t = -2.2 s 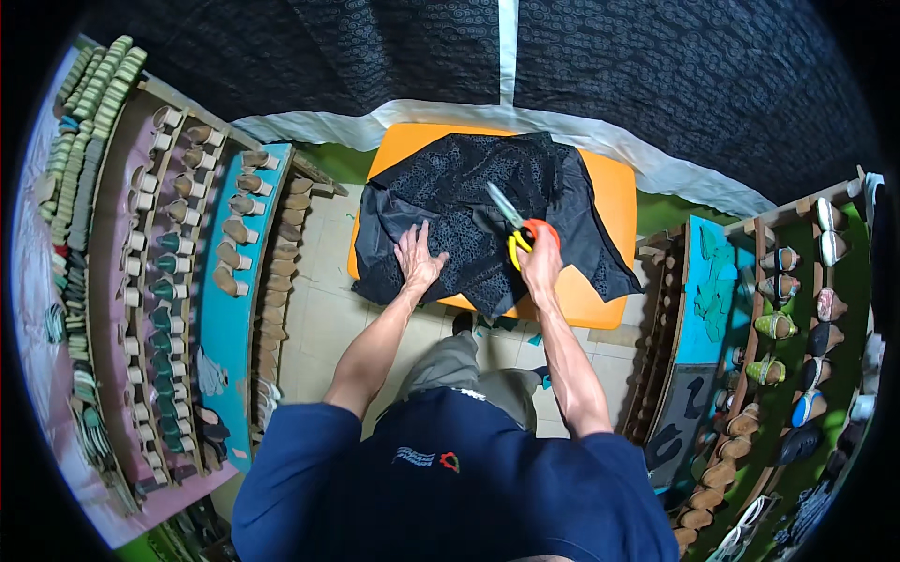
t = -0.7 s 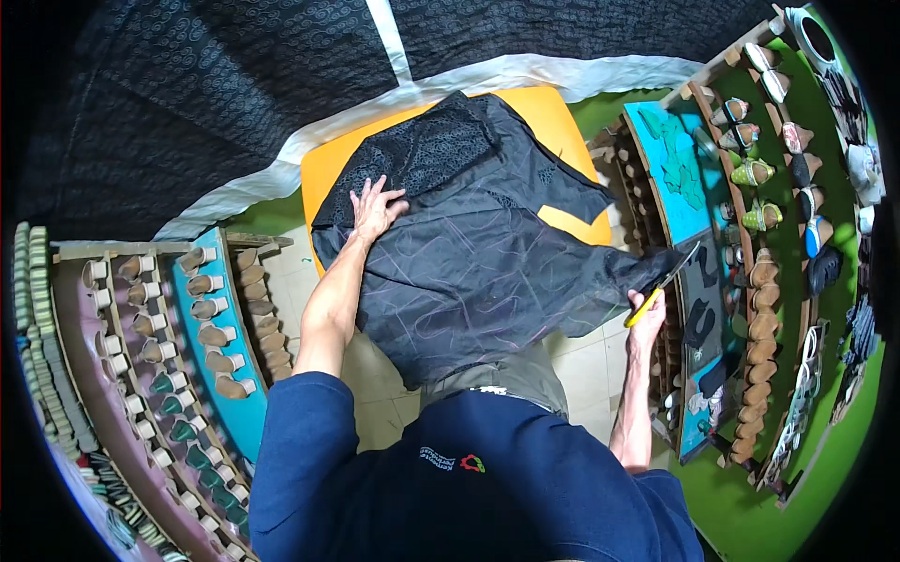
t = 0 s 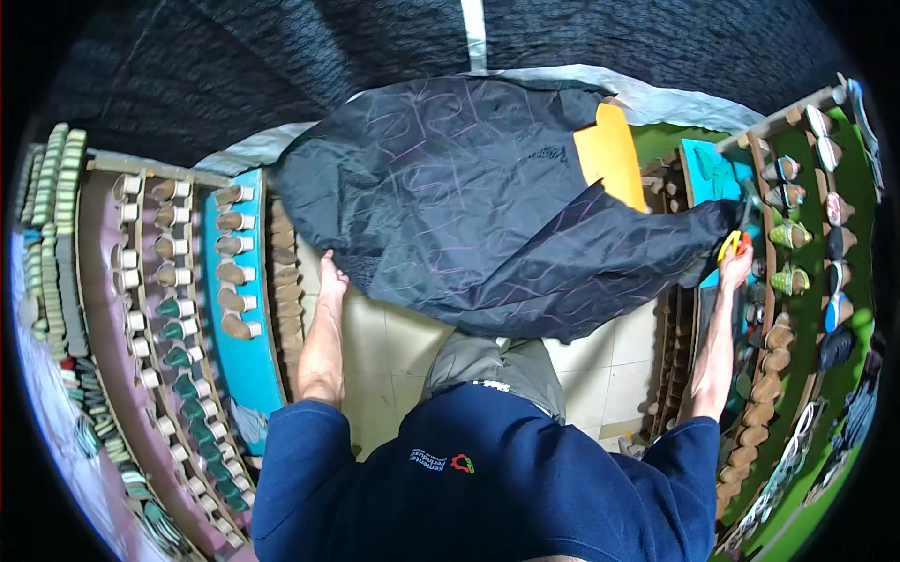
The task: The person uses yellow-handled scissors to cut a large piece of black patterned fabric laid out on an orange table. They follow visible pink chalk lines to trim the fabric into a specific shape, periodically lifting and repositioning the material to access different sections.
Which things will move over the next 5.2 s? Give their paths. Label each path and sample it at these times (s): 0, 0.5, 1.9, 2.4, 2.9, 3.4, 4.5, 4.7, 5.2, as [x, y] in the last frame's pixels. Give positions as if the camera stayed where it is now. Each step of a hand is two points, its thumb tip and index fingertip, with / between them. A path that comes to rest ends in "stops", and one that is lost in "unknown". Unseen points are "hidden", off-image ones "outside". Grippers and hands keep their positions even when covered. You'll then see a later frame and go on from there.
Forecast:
yellow and orange-handled scissors: [738, 233] [598, 205] [561, 201] [655, 221] [652, 232] [657, 271] [682, 175] [578, 236] [503, 216]
black patterned fabric with chalk lines: [478, 211] [479, 204] [496, 203] [499, 199] [503, 211] [511, 251] [521, 243] [524, 241] [492, 238]
left hand: [328, 242]/[337, 245] [342, 237]/[327, 247] [364, 252]/[360, 237] [377, 247]/[363, 244] [383, 259]/[377, 262] [391, 305]/[385, 305] [414, 276]/[390, 259] [412, 282]/[387, 259] [360, 283]/[359, 274]
right hand: [733, 247]/[744, 245] [604, 224]/[618, 202] [555, 216]/[582, 188] [631, 220]/[654, 225] [638, 229]/[642, 245] [643, 270]/[647, 279] [675, 192]/[687, 181] [586, 252]/[592, 235] [510, 227]/[527, 204]

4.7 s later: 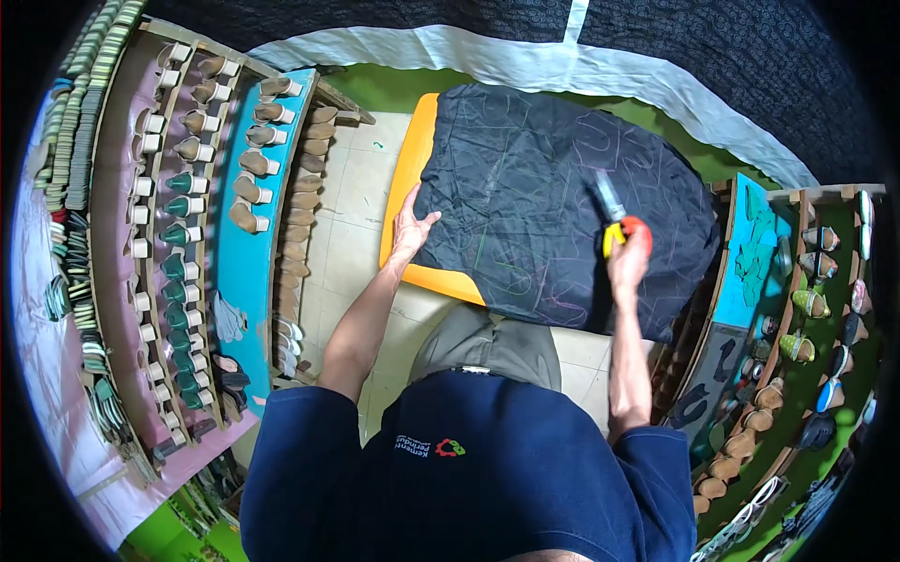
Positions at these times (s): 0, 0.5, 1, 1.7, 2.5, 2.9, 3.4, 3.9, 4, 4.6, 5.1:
yellow and orange-handled scissors: [617, 219] [549, 176] [535, 244] [540, 275] [434, 310] [433, 293] [431, 290] [433, 282] [433, 281] [440, 267] [441, 255]
black patterned fabric with chalk lines: [562, 207] [531, 194] [519, 202] [523, 207] stops
left hand: [437, 213]/[419, 183] [383, 200]/[385, 191] [401, 199]/[391, 175] [401, 231]/[394, 198] [399, 232]/[397, 208] [396, 234]/[396, 210] [432, 253]/[439, 238] [435, 246]/[437, 231] stops
right hand: [620, 237]/[631, 222] [552, 189]/[576, 172] [529, 258]/[552, 245] [534, 293]/[558, 278] [420, 311]/[432, 323] [421, 292]/[421, 321] [420, 290]/[424, 321] [419, 282]/[423, 312] [420, 284]/[426, 314] [427, 269]/[432, 297] [429, 253]/[432, 283]

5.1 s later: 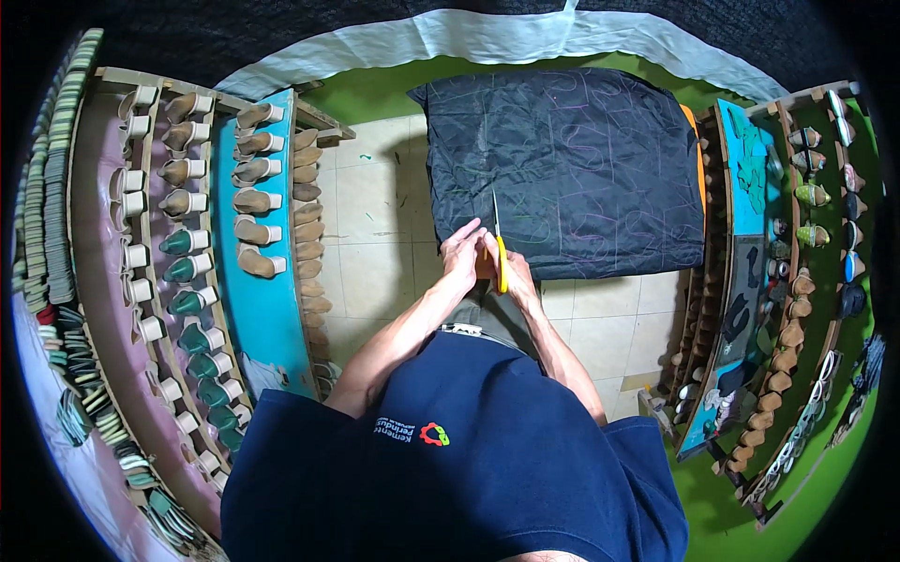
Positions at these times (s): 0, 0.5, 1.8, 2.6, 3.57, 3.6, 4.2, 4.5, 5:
yellow and orange-handled scissors: [499, 239] [498, 224] [496, 186] [495, 165] [493, 140] [492, 140] [489, 136] [483, 145] [632, 266]
black patterned fabric with chalk lines: [561, 173] [560, 172] [561, 167] [559, 166] [561, 165] [560, 164] [563, 163] [571, 164] [581, 166]
left hand: [480, 231]/[478, 219] [477, 232]/[475, 219] [470, 232]/[467, 221] [470, 233]/[466, 222] [468, 236]/[465, 224] [468, 236]/[465, 224] [464, 240]/[460, 229] [465, 239]/[462, 229] [490, 139]/[495, 114]
right hand: [489, 239]/[496, 270] [488, 221]/[492, 253] [484, 185]/[496, 218] [482, 161]/[494, 199] [480, 137]/[491, 175] [480, 137]/[491, 174] [476, 132]/[489, 166] [474, 144]/[488, 170] [614, 255]/[635, 271]

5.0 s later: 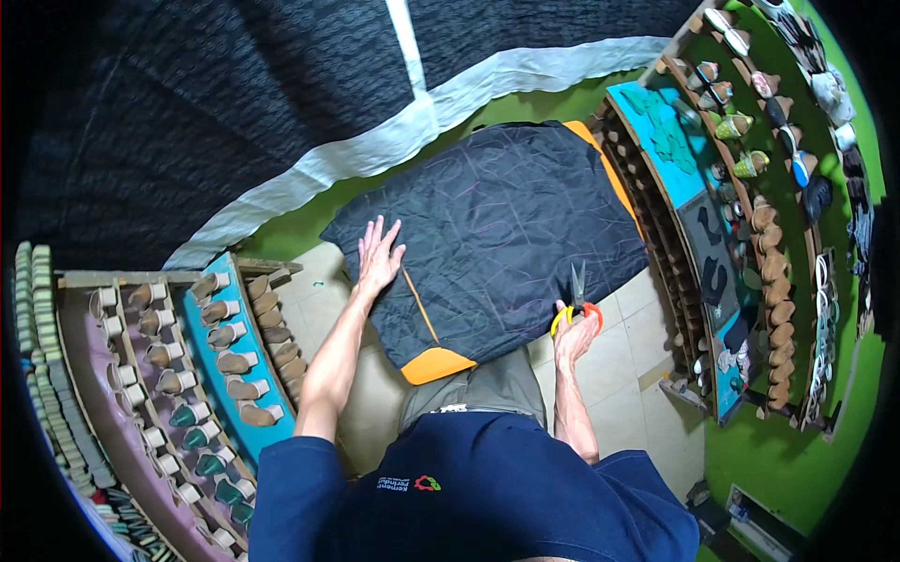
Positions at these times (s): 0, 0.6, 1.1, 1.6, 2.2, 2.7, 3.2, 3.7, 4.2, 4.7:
yellow and orange-handled scissors: [578, 305] [617, 263] [545, 131] [520, 253] [467, 334] [458, 322] [451, 323] [453, 330] [448, 344] [443, 347]
black patterned fabric with chalk lines: [492, 239] [491, 249] [488, 231] [480, 241] [474, 246] stops
left hand: [404, 249]/[399, 224] [441, 282]/[423, 256] [482, 312]/[449, 298] [416, 347]/[370, 357] [406, 348]/[399, 341] [392, 343]/[394, 341] [403, 345]/[395, 341] [402, 347]/[403, 345] stops
right hand: [556, 303]/[583, 308] [610, 272]/[625, 264] [558, 151]/[558, 133] [519, 266]/[522, 254] [466, 352]/[487, 345] [460, 311]/[477, 343] [452, 319]/[474, 339] [454, 329]/[475, 347] [444, 343]/[454, 367] [436, 349]/[452, 371]

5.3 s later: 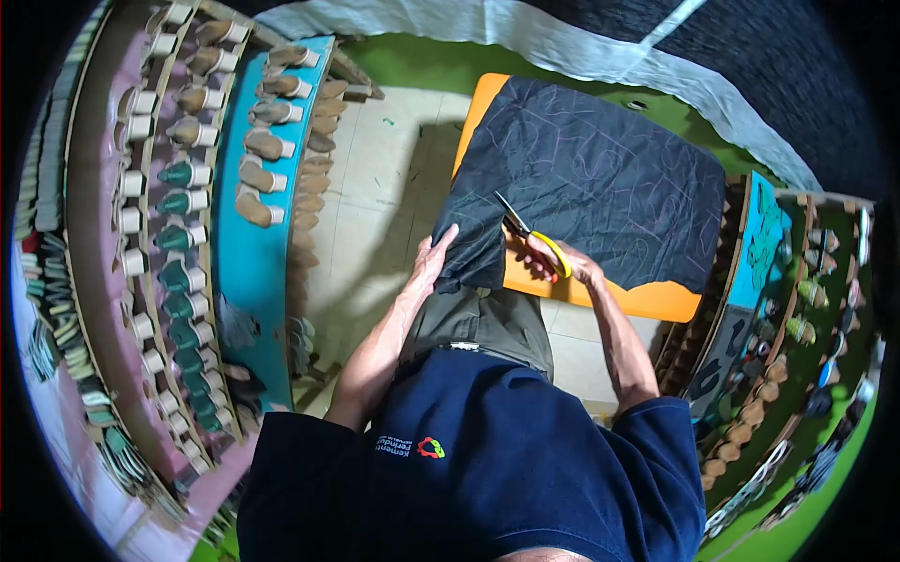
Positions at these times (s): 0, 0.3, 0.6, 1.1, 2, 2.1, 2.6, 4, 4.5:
yellow and orange-handled scissors: [527, 235] [531, 230] [532, 230] [529, 231] [515, 224] [514, 224] [501, 213] [636, 165] [630, 139]
black patterned fabric with chalk lines: [585, 184] [581, 184] [575, 181] [577, 183] [577, 179] [576, 180] [580, 181] [616, 192] [595, 185]
left hand: [455, 230]/[443, 236] [453, 234]/[452, 246] [453, 234]/[451, 246] [451, 232]/[453, 242] [450, 235]/[456, 243] [450, 234]/[456, 243] [451, 234]/[456, 243] [585, 132]/[585, 84] [502, 253]/[497, 222]
right hand: [530, 236]/[529, 262] [533, 234]/[542, 256] [530, 235]/[541, 254] [529, 239]/[540, 254] [520, 238]/[527, 243] [521, 238]/[527, 242] [497, 225]/[517, 234] [604, 161]/[621, 170] [622, 151]/[638, 143]

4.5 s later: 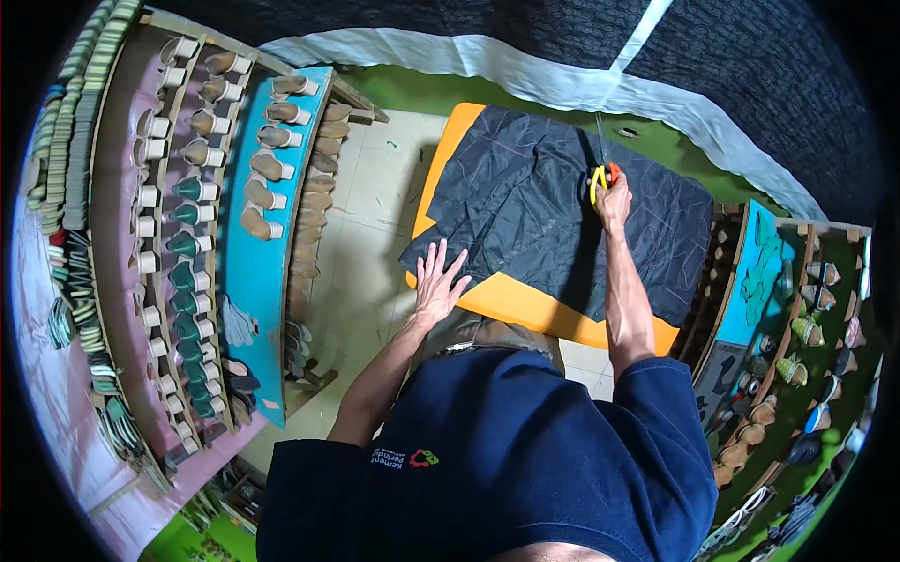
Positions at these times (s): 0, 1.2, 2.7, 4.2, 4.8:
yellow and orange-handled scissors: [603, 166] [614, 145] [487, 347] [498, 347] [499, 348]
black patterned fabric with chalk lines: [562, 215] [567, 217] [567, 226] [575, 230] [575, 229]
left hand: [469, 280]/[465, 250] [439, 254]/[436, 250] [480, 316]/[494, 283] [493, 318]/[504, 283] [495, 307]/[503, 277]
right hand: [594, 179]/[612, 170] [611, 159]/[620, 146] [478, 350]/[478, 372] [489, 349]/[484, 369] [491, 349]/[486, 370]

